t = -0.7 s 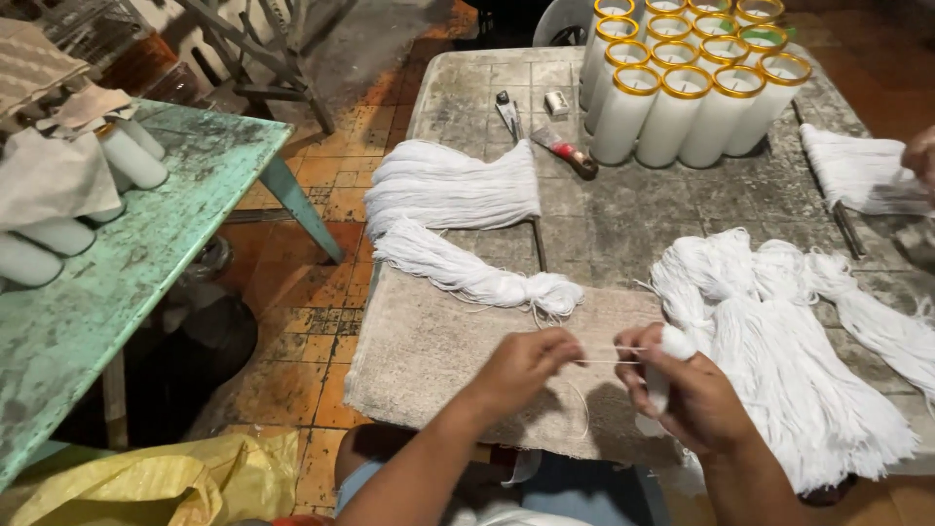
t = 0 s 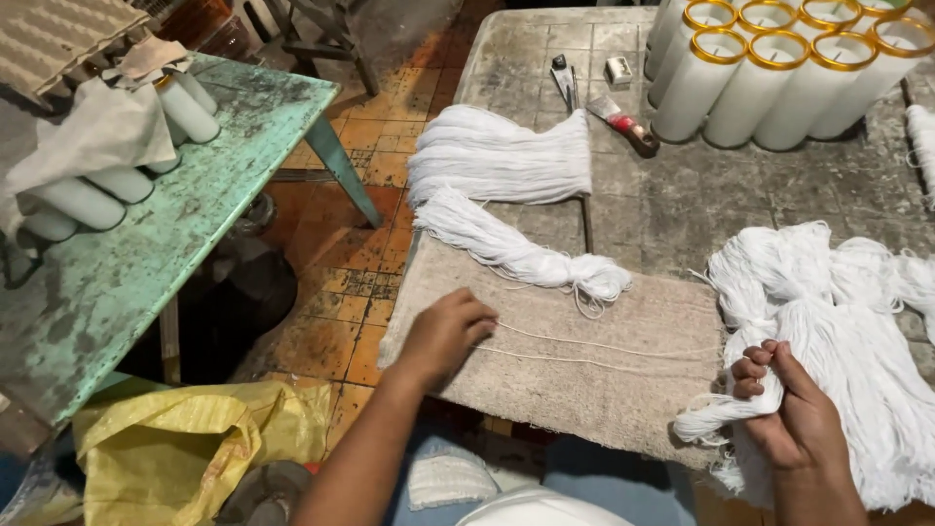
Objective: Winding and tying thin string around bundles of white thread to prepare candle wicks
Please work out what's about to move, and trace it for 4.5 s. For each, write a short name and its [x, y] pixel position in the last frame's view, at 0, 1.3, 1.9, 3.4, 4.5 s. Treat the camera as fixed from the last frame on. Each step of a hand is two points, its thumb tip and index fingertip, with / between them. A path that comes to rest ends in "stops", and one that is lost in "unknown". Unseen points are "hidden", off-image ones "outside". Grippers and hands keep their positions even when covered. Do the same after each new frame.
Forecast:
looped bundle of white thread: [748, 403] [806, 386] [668, 396] [684, 379] [728, 299]
left hand: [493, 323]/[494, 317] [457, 349]/[455, 346] [595, 376]/[603, 358] [599, 366]/[592, 370] [578, 288]/[583, 278]
right hand: [779, 346]/[774, 350] [794, 355]/[810, 354] [598, 375]/[597, 365] [611, 367]/[613, 371] [669, 281]/[658, 272]

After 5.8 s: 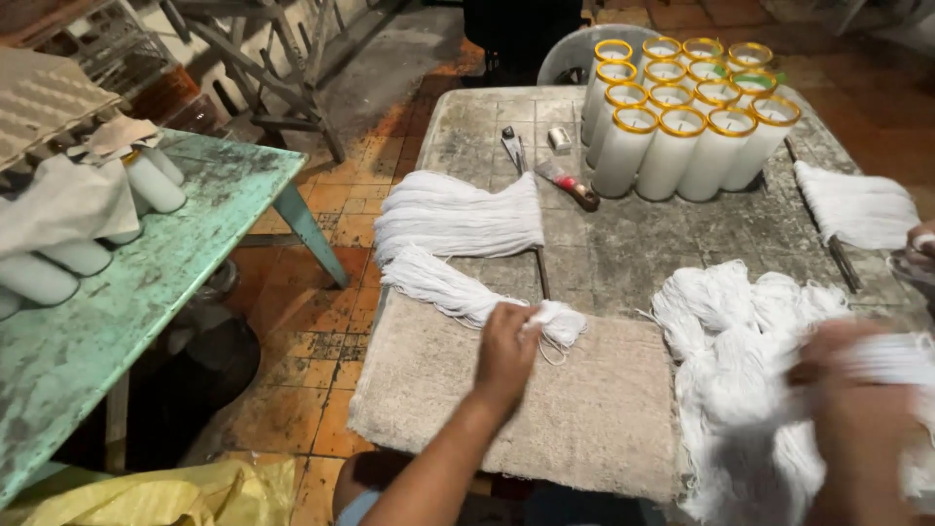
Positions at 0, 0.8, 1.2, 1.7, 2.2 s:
looped bundle of white thread: [884, 359] [689, 413] [688, 412] [688, 411] [715, 435]
thin white string: [542, 321] [553, 381] [551, 383] [554, 381] [576, 377]
left hand: [543, 326]/[546, 308] [449, 355]/[452, 367] [432, 350]/[434, 348] [435, 356]/[435, 356] [451, 370]/[449, 366]
right hand: [820, 336]/[817, 356] [675, 405]/[670, 405] [679, 397]/[676, 406] [680, 394]/[678, 404] [734, 385]/[716, 383]

